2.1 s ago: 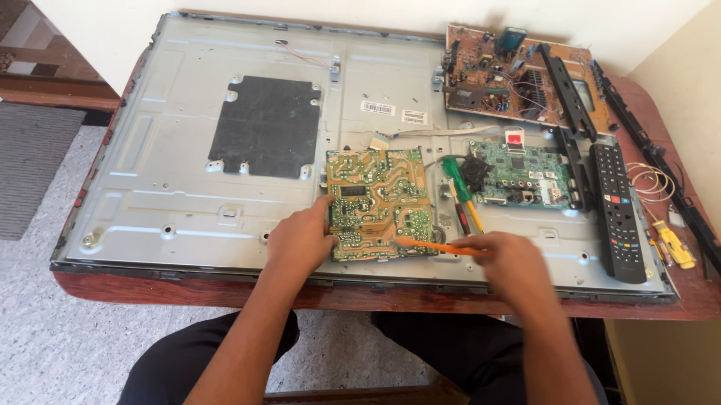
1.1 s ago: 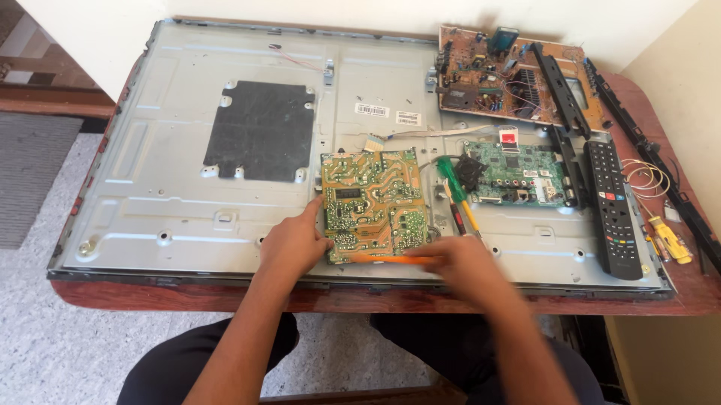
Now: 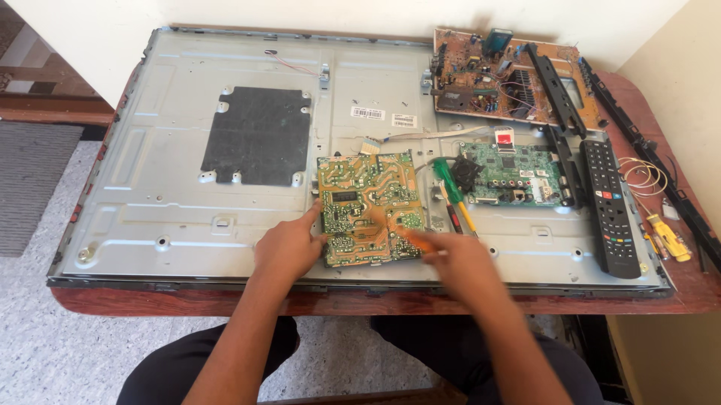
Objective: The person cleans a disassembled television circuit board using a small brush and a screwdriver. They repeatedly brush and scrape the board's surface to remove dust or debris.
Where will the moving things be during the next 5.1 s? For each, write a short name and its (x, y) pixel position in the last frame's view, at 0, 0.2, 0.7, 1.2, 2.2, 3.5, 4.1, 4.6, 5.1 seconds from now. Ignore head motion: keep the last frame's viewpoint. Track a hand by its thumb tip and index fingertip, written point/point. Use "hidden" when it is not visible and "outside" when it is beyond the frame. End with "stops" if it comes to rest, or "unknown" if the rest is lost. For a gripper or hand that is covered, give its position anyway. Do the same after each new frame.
orange toothbrush: (406, 233) (423, 235) (395, 240) (355, 239) (375, 208) (339, 182) (366, 188) (352, 202) (347, 209)
left hand: (325, 240)/(319, 200) (338, 258)/(317, 199) (333, 273)/(315, 198) stops
right hand: (423, 260)/(410, 230) (438, 265)/(427, 235) (429, 261)/(402, 239) (381, 261)/(364, 238) (400, 246)/(381, 210) (366, 230)/(355, 190) (389, 229)/(375, 194) (380, 247)/(364, 213) (381, 257)/(359, 215)

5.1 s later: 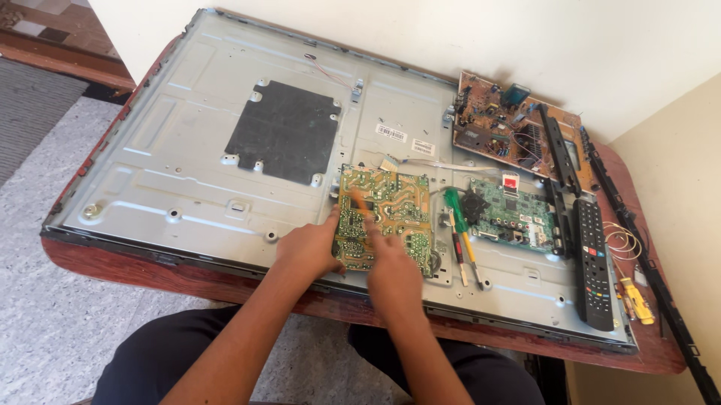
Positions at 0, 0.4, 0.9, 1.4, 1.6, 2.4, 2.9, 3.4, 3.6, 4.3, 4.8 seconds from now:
orange toothbrush: (365, 214) (410, 207) (409, 214) (374, 229) (418, 230) (399, 232) (421, 233) (439, 239) (434, 215) (407, 232) (400, 229)
right hand: (389, 265)/(374, 221) (420, 254)/(412, 211) (426, 256)/(413, 218) (408, 266)/(381, 234) (449, 253)/(424, 227) (418, 263)/(405, 236) (443, 257)/(423, 234) (459, 262)/(445, 240) (451, 239)/(438, 215) (421, 247)/(411, 234) (413, 244)/(405, 231)

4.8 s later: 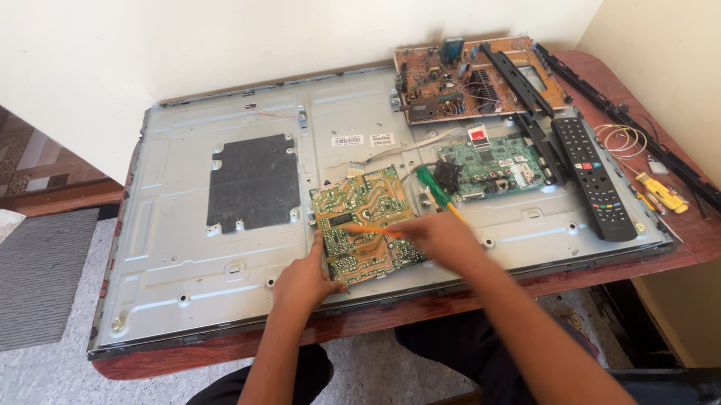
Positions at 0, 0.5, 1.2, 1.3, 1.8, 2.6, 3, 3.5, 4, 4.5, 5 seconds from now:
orange toothbrush: (383, 231) (363, 247) (395, 246) (400, 244) (430, 240) (426, 239) (431, 262) (444, 245) (432, 240) (447, 219) (428, 240)
right hand: (401, 240)/(389, 231) (388, 251)/(368, 241) (426, 250)/(405, 239) (431, 248)/(410, 239) (459, 245)/(441, 236) (462, 243)/(437, 235) (464, 262)/(442, 253) (478, 251)/(454, 242) (464, 249)/(442, 240) (477, 225)/(461, 211) (455, 243)/(438, 236)

